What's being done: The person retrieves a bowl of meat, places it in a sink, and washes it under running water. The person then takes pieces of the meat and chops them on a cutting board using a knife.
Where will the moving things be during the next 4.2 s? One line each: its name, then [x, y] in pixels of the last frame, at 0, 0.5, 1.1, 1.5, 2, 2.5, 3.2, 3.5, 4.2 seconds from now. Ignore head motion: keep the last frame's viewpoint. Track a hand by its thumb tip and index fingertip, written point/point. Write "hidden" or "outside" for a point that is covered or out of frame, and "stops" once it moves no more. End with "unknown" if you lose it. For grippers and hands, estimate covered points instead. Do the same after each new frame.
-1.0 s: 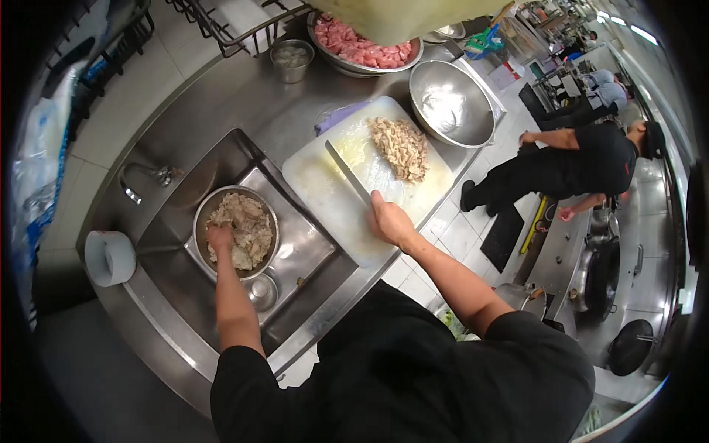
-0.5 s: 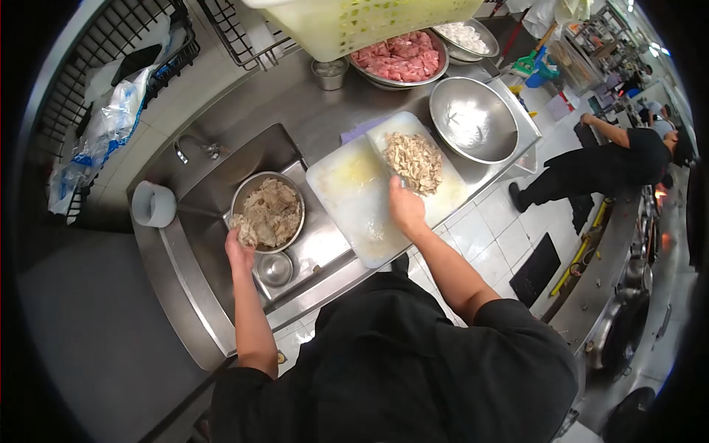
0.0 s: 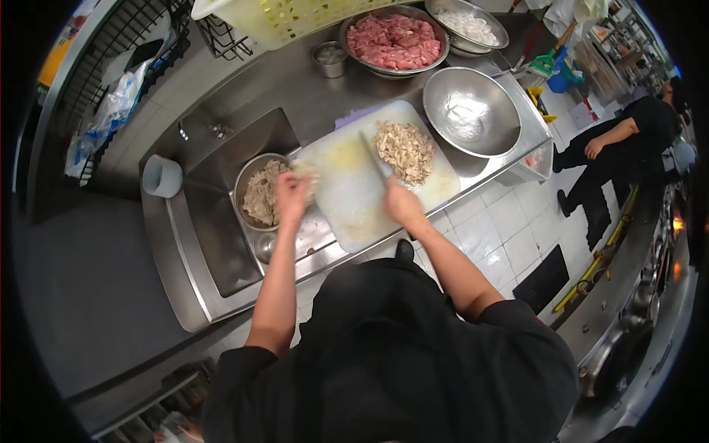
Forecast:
kitchen knife: [376, 158] [382, 167] [354, 179] [380, 163] [385, 176] [369, 170] [362, 173] [353, 162] [355, 166]
handful of pale meat: [306, 177] [359, 186] [355, 190] [355, 182] [362, 189] [358, 201] [358, 192] stops
left hand: [307, 176]/[298, 175] [350, 193]/[349, 181] [350, 197]/[355, 182] [340, 198]/[352, 165] [365, 206]/[365, 185] [359, 210]/[361, 193] [360, 198]/[362, 188] stops
right hand: [390, 194]/[392, 186] [399, 204]/[403, 196] [367, 215]/[370, 208] [391, 200]/[397, 192] [406, 213]/[410, 207] [390, 205]/[393, 199] [384, 208]/[387, 200] [374, 196]/[379, 190] [385, 200]/[384, 195]

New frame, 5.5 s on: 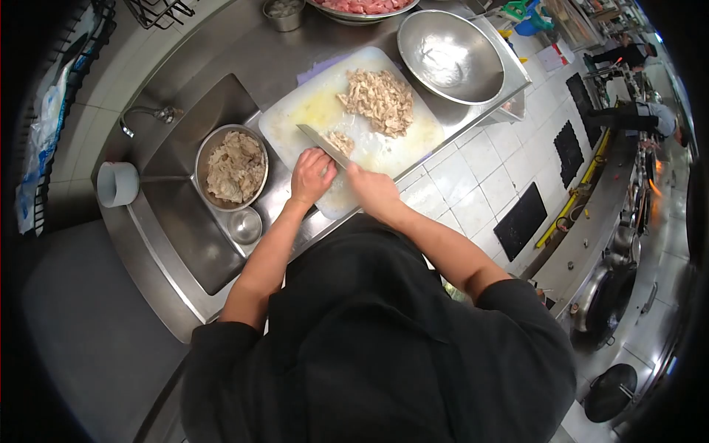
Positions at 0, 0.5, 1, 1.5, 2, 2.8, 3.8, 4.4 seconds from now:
kitchen knife: [326, 147] [316, 139] [323, 133] [318, 150] [316, 142] [324, 161] [306, 144] [333, 138]
handful of pale meat: [331, 158] [331, 156] [328, 163] [325, 168] [323, 164] hidden [321, 171] [335, 166]
right hand: [359, 182]/[359, 175] [352, 174]/[350, 167] [357, 169]/[354, 160] [356, 187]/[354, 178] [352, 174]/[349, 167] [364, 192]/[362, 184] [339, 175]/[339, 166] [368, 171]/[366, 161]

